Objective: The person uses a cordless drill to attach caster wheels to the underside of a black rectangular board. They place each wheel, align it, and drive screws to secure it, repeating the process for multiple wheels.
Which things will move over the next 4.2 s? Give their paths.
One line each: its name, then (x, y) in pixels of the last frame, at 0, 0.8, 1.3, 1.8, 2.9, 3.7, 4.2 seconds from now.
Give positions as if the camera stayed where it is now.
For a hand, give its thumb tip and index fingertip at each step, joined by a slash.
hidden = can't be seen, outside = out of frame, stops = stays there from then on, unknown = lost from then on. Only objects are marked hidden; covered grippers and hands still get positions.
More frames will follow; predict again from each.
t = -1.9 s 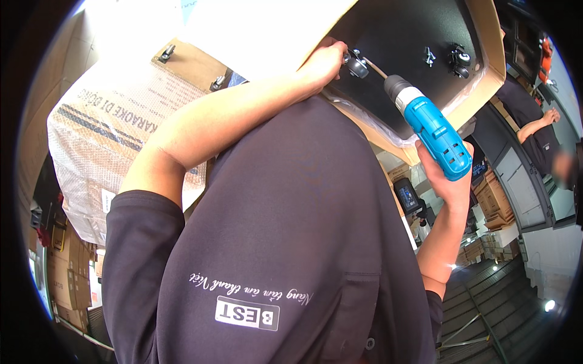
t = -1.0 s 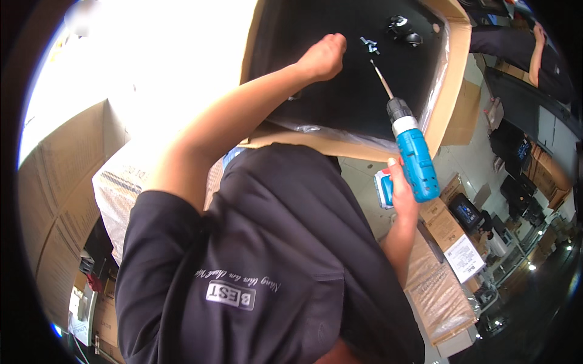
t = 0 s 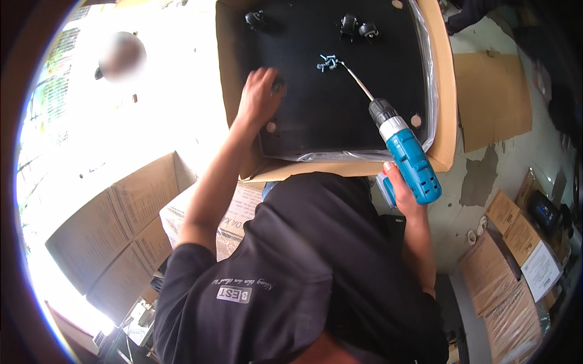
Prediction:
blue cordless drill: (410, 158) (373, 173) (311, 165) (321, 185) (253, 44) (243, 37) (245, 35)
black caster wheel: (277, 85) (370, 32) stops
left hand: (283, 87)/(278, 74) (276, 93)/(263, 67) (288, 86)/(275, 60) (288, 110)/(277, 75) outside stops
right hand: (386, 164)/(393, 170) (345, 172)/(353, 161) (293, 173)/(301, 175) (288, 174)/(303, 181) (243, 41)/(272, 43) (229, 35)/(262, 35) (231, 33)/(264, 35)

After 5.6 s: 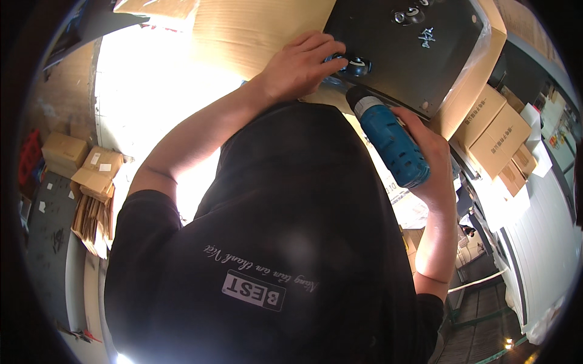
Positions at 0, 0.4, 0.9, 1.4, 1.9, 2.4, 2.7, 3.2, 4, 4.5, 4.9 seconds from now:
blue cordless drill: (391, 140) (392, 150) (438, 157) (405, 125) (404, 121) (402, 120) (404, 122) (423, 145) (439, 179) (417, 168) (416, 161)
small silver screw: hidden hidden hidden hidden hidden hidden hidden hidden (374, 36) (405, 37) (405, 34)
left hand: (320, 66)/(342, 57) (313, 56)/(334, 50) (340, 22)/(349, 18) outside (333, 13)/(339, 12) (341, 18)/(343, 16) (329, 40)/(343, 36) (331, 36)/(345, 23) (363, 35)/(350, 34) (393, 45)/(389, 35) (351, 71)/(356, 63)
right hand: (388, 144)/(394, 109) (396, 155)/(405, 119) (418, 161)/(437, 130) (395, 134)/(407, 101) (395, 131)/(404, 96) (403, 126)/(406, 93) (405, 129)/(409, 95) (417, 149)/(431, 118) (424, 182)/(443, 159) (409, 173)/(424, 150) (407, 165)/(422, 144)

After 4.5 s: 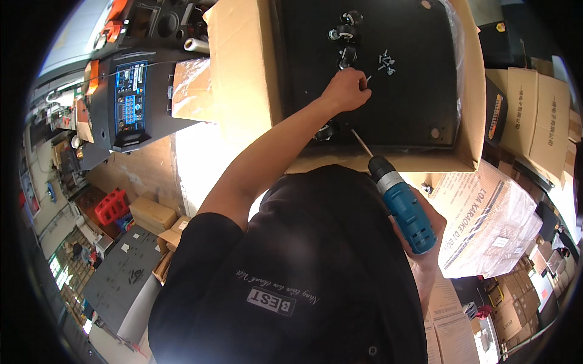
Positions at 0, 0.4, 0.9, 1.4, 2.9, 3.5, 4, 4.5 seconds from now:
blue cordless drill: (405, 209) (403, 202) (396, 199) (399, 199) (383, 180) (383, 180) (384, 178) (359, 161)
left hand: (366, 92)/(360, 85) (330, 137)/(334, 127) (336, 133)/(332, 118) (341, 110)/(334, 101) (319, 152)/(310, 136) (324, 150)/(312, 130) (324, 156)/(312, 132) (315, 120)/(308, 94)
right hand: (396, 217)/(408, 187) (392, 209)/(405, 181) (386, 207)/(399, 179) (383, 207)/(400, 181) (374, 191)/(380, 159) (372, 191)/(379, 161) (374, 191)/(382, 160) (358, 176)/(359, 145)

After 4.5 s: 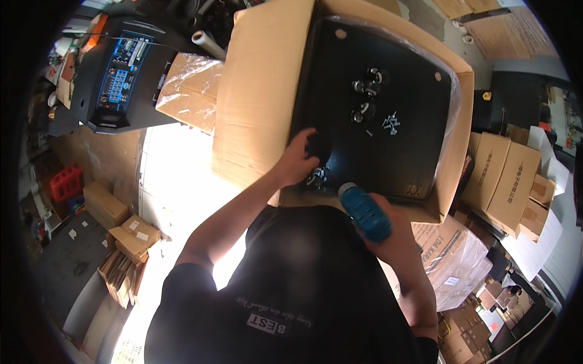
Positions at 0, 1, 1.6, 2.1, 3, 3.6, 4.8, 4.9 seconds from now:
blue cordless drill: (365, 212) (362, 218) (344, 218) (345, 222) (380, 257) (390, 240) (391, 246) (391, 245)
left hand: (319, 160)/(317, 133) (313, 153)/(302, 121) (329, 149)/(328, 140) (328, 145)/(329, 147) (406, 146)/(421, 137) (314, 146)/(309, 129) (364, 138)/(362, 138) (364, 139)/(362, 137)
right hand: (362, 224)/(367, 198) (362, 234)/(369, 207) (349, 237)/(359, 213) (343, 244)/(363, 212) (378, 266)/(392, 252) (383, 245)/(393, 228) (379, 251)/(393, 236) (379, 251)/(394, 235)

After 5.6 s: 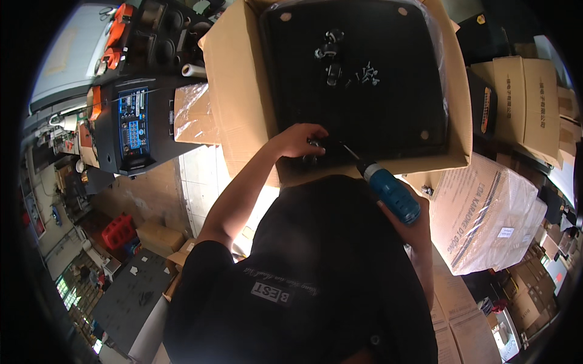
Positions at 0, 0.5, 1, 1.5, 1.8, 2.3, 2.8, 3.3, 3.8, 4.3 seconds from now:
blue cordless drill: (393, 194) (370, 197) (362, 201) (355, 194) (341, 190) (337, 184) (336, 185) (346, 184) (392, 199) (394, 191)
left hand: (320, 148)/(324, 132) (304, 153)/(317, 144) (306, 157)/(324, 147) (317, 162)/(328, 142) (321, 157)/(327, 148) (325, 151)/(329, 149) stops
right hand: (380, 205)/(389, 182) (362, 209)/(368, 186) (353, 213)/(364, 190) (350, 207)/(358, 183) (344, 203)/(344, 165) (341, 201)/(344, 163) (339, 204)/(345, 165) (342, 206)/(349, 169) (371, 217)/(382, 185) (376, 203)/(396, 167)

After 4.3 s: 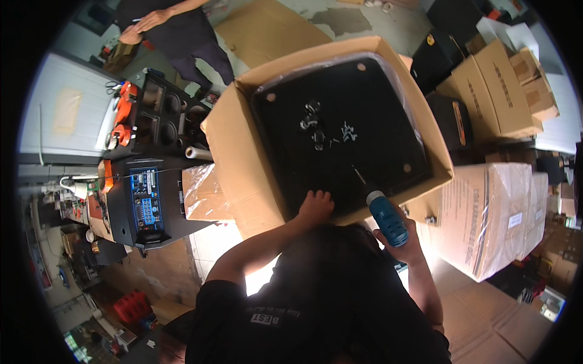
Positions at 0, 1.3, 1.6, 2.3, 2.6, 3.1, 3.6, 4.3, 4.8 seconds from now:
blue cordless drill: (387, 218) (380, 216) (368, 212) (358, 225) (373, 166) (359, 98) (364, 104) stops
black caster wheel: hidden hidden hidden (321, 195) (318, 198) (313, 202) (307, 207) (317, 208) (311, 213)
pair of black caster wheels: (311, 116) (311, 116) (311, 116) (311, 116) (311, 116) (311, 116) (309, 115) (307, 116) (348, 106)
left hand: (326, 210)/(326, 207) (322, 203)/(324, 195) (326, 203)/(326, 193) (318, 201)/(323, 191) (312, 200)/(317, 193) (315, 201)/(317, 192) (315, 201)/(308, 195) (320, 202)/(316, 196) (307, 201)/(304, 195)
right hand: (377, 235)/(386, 201) (366, 231)/(381, 219) (362, 227)/(369, 207) (356, 235)/(364, 211) (370, 180)/(382, 151) (370, 108)/(369, 82) (315, 146)/(311, 114) (306, 126)/(304, 111) (343, 102)/(338, 99)

